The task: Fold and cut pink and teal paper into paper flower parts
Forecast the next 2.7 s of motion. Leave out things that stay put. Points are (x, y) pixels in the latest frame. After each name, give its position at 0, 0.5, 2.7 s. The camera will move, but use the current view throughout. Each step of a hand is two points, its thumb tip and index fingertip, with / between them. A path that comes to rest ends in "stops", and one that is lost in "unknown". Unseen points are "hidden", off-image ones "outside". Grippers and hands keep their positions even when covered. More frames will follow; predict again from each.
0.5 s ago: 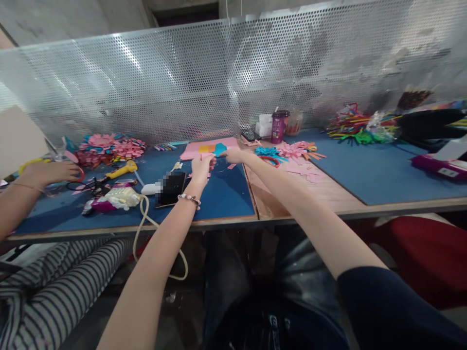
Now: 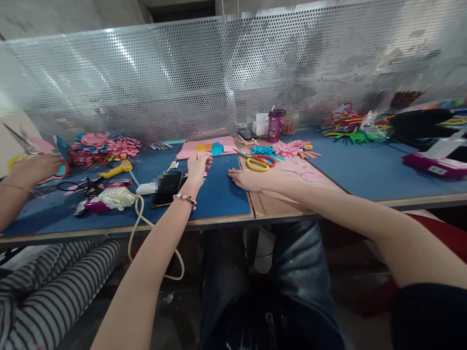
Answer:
left hand: (210, 155)/(209, 156) (215, 156)/(214, 157) (247, 166)/(250, 167)

